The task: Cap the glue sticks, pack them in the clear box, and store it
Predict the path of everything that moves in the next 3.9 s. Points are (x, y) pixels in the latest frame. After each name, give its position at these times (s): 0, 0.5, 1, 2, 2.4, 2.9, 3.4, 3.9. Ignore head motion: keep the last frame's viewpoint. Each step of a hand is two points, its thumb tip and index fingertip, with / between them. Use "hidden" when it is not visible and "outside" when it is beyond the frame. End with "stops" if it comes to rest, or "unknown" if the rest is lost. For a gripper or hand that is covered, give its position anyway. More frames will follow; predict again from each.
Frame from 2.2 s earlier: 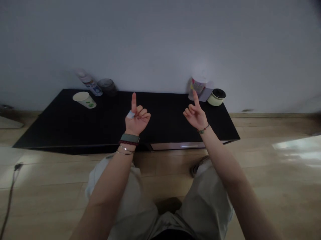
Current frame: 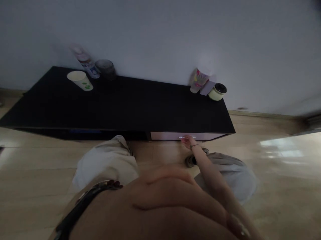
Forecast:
pale pink drawer: hidden hidden (187, 146) (187, 162) (183, 150) (181, 142) (182, 136) (182, 137)
clear box with orange latches: hidden hidden (173, 141) (177, 149) (184, 124) (184, 119) (175, 113) (169, 108)
clear lid with orange handle: hidden hidden (173, 138) (177, 144) (184, 119) (184, 114) (176, 108) (170, 103)
yellow glue stick: hidden hidden hidden (189, 154) (188, 132) (184, 124) (179, 121) (169, 103)

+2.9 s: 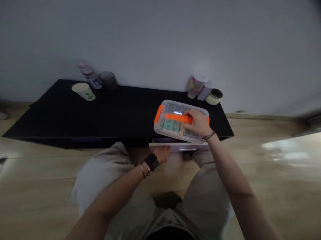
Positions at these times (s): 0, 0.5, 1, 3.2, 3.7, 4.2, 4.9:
clear box with orange latches: (181, 124) (173, 119) (166, 115) hidden (156, 105) (155, 104) (149, 103)
clear lid with orange handle: (181, 119) (173, 114) (167, 110) (200, 116) stops
green glue stick: hidden hidden hidden (163, 109) (163, 109) (159, 110) (167, 124)
yellow glue stick: (182, 129) (177, 126) (167, 109) stops
left hand: (166, 157)/(171, 150) (165, 152)/(170, 147) (143, 106)/(140, 99) unknown
right hand: (185, 123)/(184, 118) (175, 117)/(173, 112) (180, 103)/(180, 99) (199, 114)/(205, 116) (186, 100)/(186, 99) (160, 117)/(161, 113) (164, 122)/(165, 123)

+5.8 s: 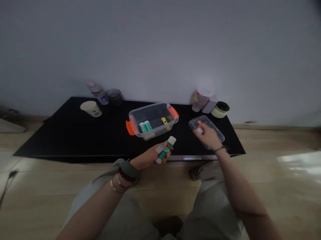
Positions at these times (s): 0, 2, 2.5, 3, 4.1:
clear box with orange latches: (153, 121) (146, 118) (143, 118) stops
green glue stick: (166, 150) (178, 132) stops
yellow glue stick: (165, 122) (155, 112) (171, 144) (168, 155) (194, 137)
yellow cap: hidden hidden (176, 142) (201, 127) (185, 131)
white cap: (199, 131) hidden (184, 123) stops
left hand: (167, 140)/(169, 150) (144, 131)/(146, 128) (170, 151)/(171, 149) (170, 150)/(170, 158) (160, 158)/(169, 153)
right hand: (194, 132)/(196, 132) (159, 112)/(162, 112) (166, 142)/(172, 144) (201, 124)/(205, 127) (191, 137)/(195, 135)

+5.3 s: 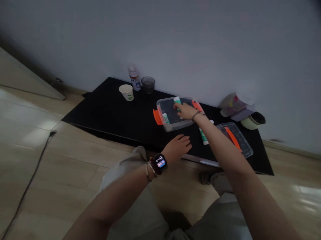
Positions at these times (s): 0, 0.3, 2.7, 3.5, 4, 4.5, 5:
green glue stick: (178, 105) (204, 137) (187, 126) (209, 132) stops
green glue stick: (166, 119) (166, 119) (200, 99) (203, 164) (196, 138) (201, 132) (203, 134)
white cap: hidden (213, 140) (211, 126) stops
white cap: hidden hidden (204, 103) (208, 121) (211, 129) stops
left hand: (186, 150)/(191, 147) (195, 145)/(198, 131) (188, 128)/(185, 124) (211, 156)/(204, 168) (195, 140)/(190, 138) (198, 131)/(196, 126) (179, 120)/(179, 111)
right hand: (176, 111)/(173, 104) (204, 139)/(203, 129) (199, 105)/(197, 100) unknown

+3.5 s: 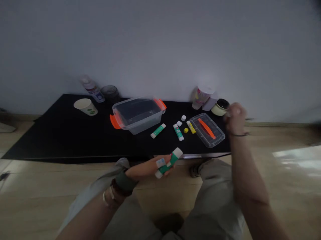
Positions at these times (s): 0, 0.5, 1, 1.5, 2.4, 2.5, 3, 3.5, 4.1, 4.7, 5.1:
green glue stick: (179, 132) (179, 132) (179, 132) (175, 128) (180, 124) stops
green glue stick: (158, 131) (158, 131) (158, 131) (158, 131) (158, 131) (158, 131) (164, 133) (165, 133) (163, 137) stops
green glue stick: (169, 163) (169, 137) (170, 131) (165, 133) (165, 133) (165, 133) (170, 133) (173, 129) stops
white cap: (178, 118) (185, 124) stops
left hand: (174, 153)/(172, 167) (169, 140)/(165, 139) (169, 131)/(167, 126) (145, 125)/(143, 115) (156, 131)/(155, 124) (162, 138)/(161, 132) (165, 140)/(163, 139) (163, 137)/(160, 133) (171, 164)/(163, 163) (142, 101)/(150, 121) (144, 116)/(148, 131)

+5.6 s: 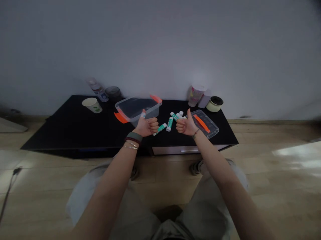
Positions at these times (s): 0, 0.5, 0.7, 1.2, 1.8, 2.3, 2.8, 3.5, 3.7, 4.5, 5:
green glue stick: (160, 129) (160, 129) (160, 129) (162, 126) (160, 120) (169, 129) (168, 130) (170, 132) (170, 132) (167, 130) (170, 132)
white cap: (180, 118) (180, 118) (180, 118) (181, 117) (183, 113) (175, 119) (177, 119) (177, 127) (177, 127) (174, 125) hidden
left hand: (146, 108)/(148, 122) (157, 123)/(154, 127) (157, 127)/(156, 126) (162, 129)/(161, 127) (163, 125)/(160, 123) (174, 130)/(172, 130) (171, 125)/(172, 133) (175, 134)/(175, 137) (176, 134)/(176, 136) (173, 135)/(174, 132) (173, 138)/(172, 134)
right hand: (187, 108)/(182, 121) (179, 124)/(181, 126) (185, 122)/(186, 124) (180, 117)/(182, 117) (181, 112)/(184, 113) (173, 120)/(174, 119) (174, 122)/(177, 122) (172, 126)/(175, 128) (171, 127)/(175, 130) (167, 126)/(172, 130) (170, 126)/(172, 131)

